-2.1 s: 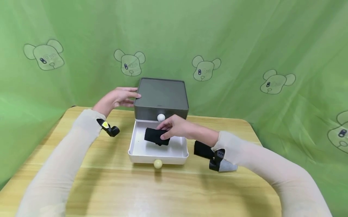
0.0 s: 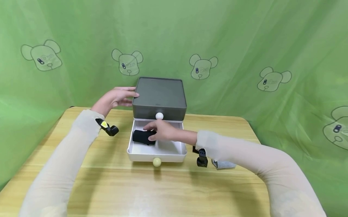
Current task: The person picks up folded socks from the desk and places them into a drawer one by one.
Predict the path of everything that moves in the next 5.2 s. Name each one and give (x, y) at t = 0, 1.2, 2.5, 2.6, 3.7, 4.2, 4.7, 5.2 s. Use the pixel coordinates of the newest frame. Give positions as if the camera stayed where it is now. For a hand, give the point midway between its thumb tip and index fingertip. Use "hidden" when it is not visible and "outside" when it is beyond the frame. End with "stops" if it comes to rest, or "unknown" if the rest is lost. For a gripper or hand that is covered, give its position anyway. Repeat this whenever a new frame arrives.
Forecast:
folded black sock: (203, 147) (203, 147) (201, 148) (200, 148) (200, 144) (201, 132) (184, 128) (173, 132)
right hand: (156, 135) (202, 130) (204, 144) (203, 144) (203, 139) (206, 126) (189, 124) (179, 127)

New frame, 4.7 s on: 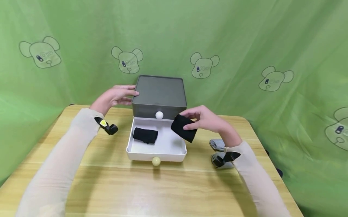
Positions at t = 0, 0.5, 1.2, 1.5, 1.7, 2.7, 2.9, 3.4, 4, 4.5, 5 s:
folded black sock: (184, 128) (173, 132) (171, 137) stops
right hand: (189, 123) (179, 127) (175, 133) (175, 133) (175, 134) (176, 132) (175, 130) (170, 161) (165, 168) (164, 164) (164, 156)

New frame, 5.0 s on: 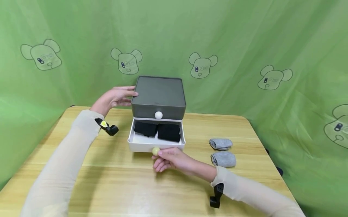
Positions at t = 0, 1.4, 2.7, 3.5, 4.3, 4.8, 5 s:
white drawer with yellow knob: (157, 137) (157, 126) stops
yellow drawer with gray knob: hidden (152, 134) (156, 134) (156, 134) (156, 138) (156, 142) (155, 145)
right hand: (163, 155) (165, 133) (167, 139) (164, 138) (164, 144) (162, 154) (161, 157)

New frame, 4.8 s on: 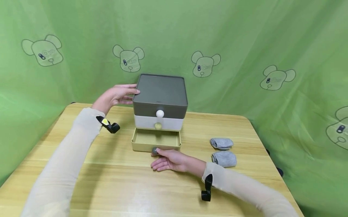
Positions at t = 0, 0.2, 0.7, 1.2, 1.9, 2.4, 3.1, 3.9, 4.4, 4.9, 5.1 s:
yellow drawer with gray knob: (157, 141) (156, 143) (156, 149) stops
folded gray sock: (221, 143) (221, 143) (221, 143) (221, 143) (221, 143) (221, 143) (221, 143) (222, 144) (215, 139) (204, 134) (198, 136)
right hand: (163, 152) (162, 156) (164, 167) (164, 170) (166, 176) (188, 144) (225, 136) (227, 143) (220, 137) (211, 133) (205, 134)

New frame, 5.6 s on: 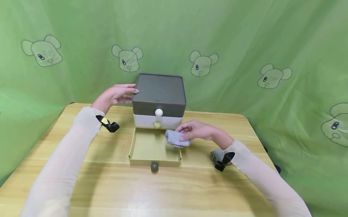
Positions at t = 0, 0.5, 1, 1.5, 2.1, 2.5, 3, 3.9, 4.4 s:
folded gray sock: (177, 139) (161, 144) (154, 143) (147, 145) (144, 146) (144, 146) (145, 145) stops
right hand: (186, 137) (172, 141) (166, 141) (160, 141) (158, 142) (158, 142) (160, 140) (195, 133) (223, 146)

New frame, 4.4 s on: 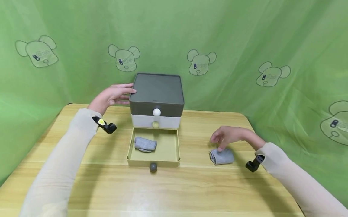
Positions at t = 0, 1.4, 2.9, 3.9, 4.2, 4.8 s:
folded gray sock: (221, 157) (217, 154) (193, 131) (168, 144) (168, 144) (166, 147)
right hand: (222, 146) (225, 155) (198, 126) (176, 139) (174, 139) (174, 142)

